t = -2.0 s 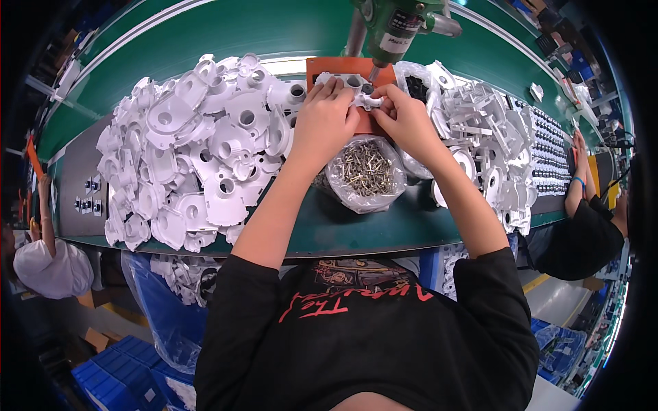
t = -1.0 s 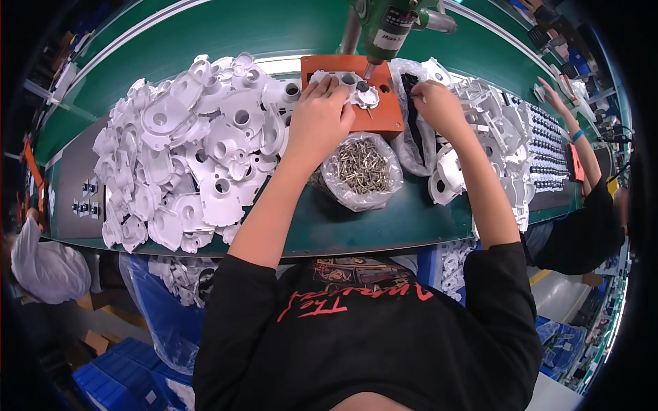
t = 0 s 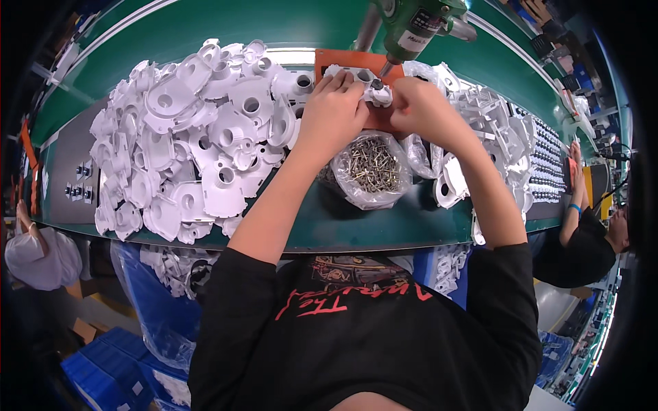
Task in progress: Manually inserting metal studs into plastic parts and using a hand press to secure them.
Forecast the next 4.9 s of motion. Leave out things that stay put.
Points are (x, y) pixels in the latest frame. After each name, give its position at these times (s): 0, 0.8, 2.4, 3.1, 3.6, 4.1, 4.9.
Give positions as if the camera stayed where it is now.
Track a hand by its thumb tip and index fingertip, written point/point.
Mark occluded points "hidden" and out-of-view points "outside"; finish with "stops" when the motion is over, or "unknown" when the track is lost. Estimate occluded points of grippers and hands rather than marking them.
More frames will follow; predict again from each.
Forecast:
white plastic housing assembly: (362, 85) (362, 85) (363, 85) (364, 84) (377, 85) (363, 86) (312, 38)
press lever with red knob: hidden hidden hidden (509, 9) (483, 101) hidden hidden
left hand: (358, 100)/(355, 88) (359, 100)/(354, 89) (366, 103)/(371, 87) (366, 103)/(359, 84) (360, 104)/(350, 78) (360, 80)/(344, 57) (306, 34)/(307, 19)
right hand: (399, 111)/(403, 104) (382, 77)/(386, 75) unknown

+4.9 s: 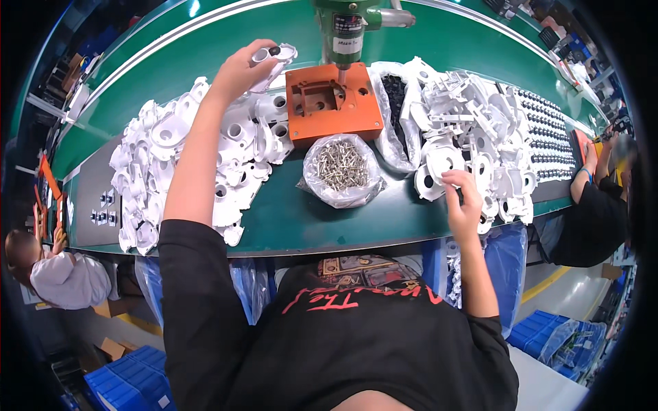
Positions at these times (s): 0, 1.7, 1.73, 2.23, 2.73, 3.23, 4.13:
white plastic housing assembly: (269, 65) (289, 71) (289, 71) (293, 65) (437, 47) stops
white plastic cover with tube: hidden hidden hidden hidden hidden (252, 114) (382, 185)
white plastic plate with pegs: (445, 164) (445, 162) (444, 162) (447, 160) (453, 165) (471, 160) (404, 172)
left hand: (274, 60)/(274, 46) (269, 48)/(301, 69) (271, 50)/(302, 72) (272, 49)/(280, 60) (279, 151)/(268, 125) (235, 136)/(237, 113) (375, 197)/(380, 183)
right hand: (448, 184)/(445, 178) (431, 178)/(435, 162) (431, 179)/(436, 162) (433, 176)/(443, 156) (446, 175)/(453, 155) (469, 166)/(474, 153) (420, 172)/(402, 159)

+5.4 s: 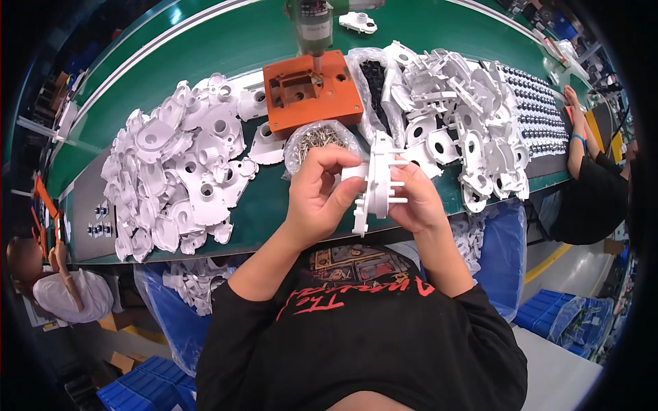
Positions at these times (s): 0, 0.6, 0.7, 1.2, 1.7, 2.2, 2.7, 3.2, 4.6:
white plastic cover with tube: (362, 185) (362, 176) (372, 162) (295, 106) (308, 81) stops
white plastic plate with pegs: (382, 177) (379, 176) (389, 163) (310, 104) (313, 83) stops
small black plastic cap: hidden hidden hidden hidden hidden hidden hidden (353, 72) (319, 80)
left hand: (358, 182)/(350, 157) (346, 182)/(330, 142) (359, 196)/(331, 151) (303, 128)/(288, 123) (303, 94)/(299, 87) (307, 100)/(302, 94) stops
right hand: (394, 168)/(371, 155) (392, 157)/(366, 145) (395, 159)/(367, 138) (365, 155)/(363, 133) (372, 94)/(372, 90) (375, 94)/(376, 91) (379, 75)/(380, 75) (359, 63)/(359, 66) (334, 101)/(330, 92)

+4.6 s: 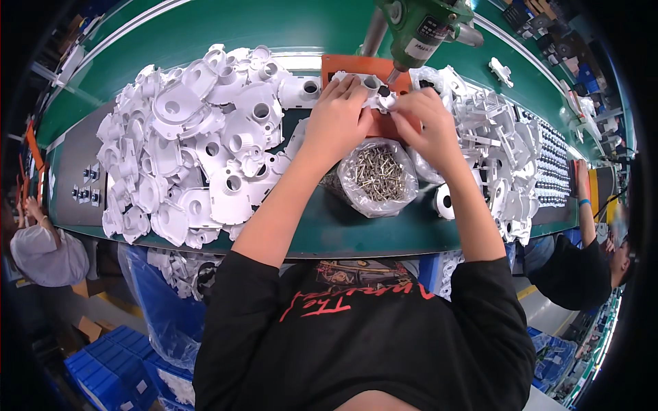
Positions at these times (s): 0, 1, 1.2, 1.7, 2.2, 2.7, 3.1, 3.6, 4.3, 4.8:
metal stud: hidden hidden hidden hidden hidden hidden (378, 150) (418, 119) (398, 114) (391, 88)
right hand: (397, 119)/(396, 108) (393, 157)/(384, 151) (397, 158)/(386, 154) (400, 153)/(392, 149) (393, 153)/(391, 148) (389, 153)/(388, 146) (389, 154)/(389, 147) (421, 123)/(421, 118) (400, 118)/(405, 118) (394, 89)/(396, 88)

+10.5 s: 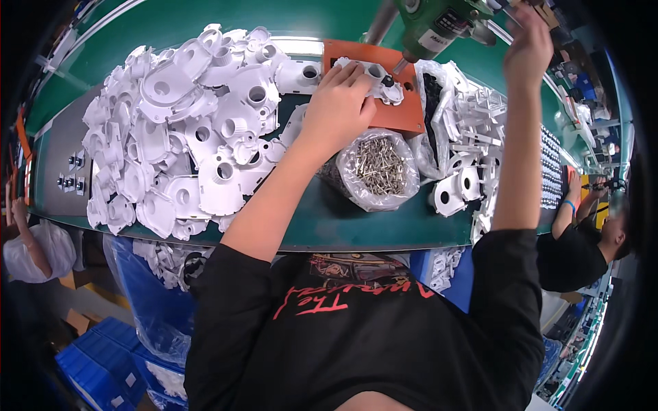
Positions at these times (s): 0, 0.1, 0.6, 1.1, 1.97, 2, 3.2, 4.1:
press lever with red knob: (511, 14) outside outside (500, 102) hidden hidden hidden hidden
white plastic cover with tube: (374, 81) (369, 80) (357, 78) (416, 85) (356, 16) (348, 19) (436, 26) (436, 26)
white plastic plate with pegs: (378, 87) (373, 86) (362, 85) (419, 91) (356, 23) (347, 27) (438, 31) (438, 31)
small black plastic cap: (388, 80) (388, 80) (388, 80) (388, 80) outside outside hidden hidden
white plastic plate with pegs: (447, 196) (447, 196) (447, 196) (447, 196) (447, 196) (447, 196) (468, 197) (425, 228)
white plastic cover with tube: hidden hidden hidden hidden hidden hidden (222, 97) (414, 216)
left hand: (364, 96)/(362, 82) (366, 96)/(364, 82) (361, 96)/(361, 81) (362, 97)/(356, 78) (323, 16)/outside (317, 14)/outside (215, 106)/(212, 86) (408, 207)/(419, 188)
right hand: (521, 10)/(509, 3) outside outside (423, 136)/(441, 135) (484, 123)/(484, 101) (473, 153)/(475, 132) (492, 199)/(477, 187) (456, 209)/(429, 189)

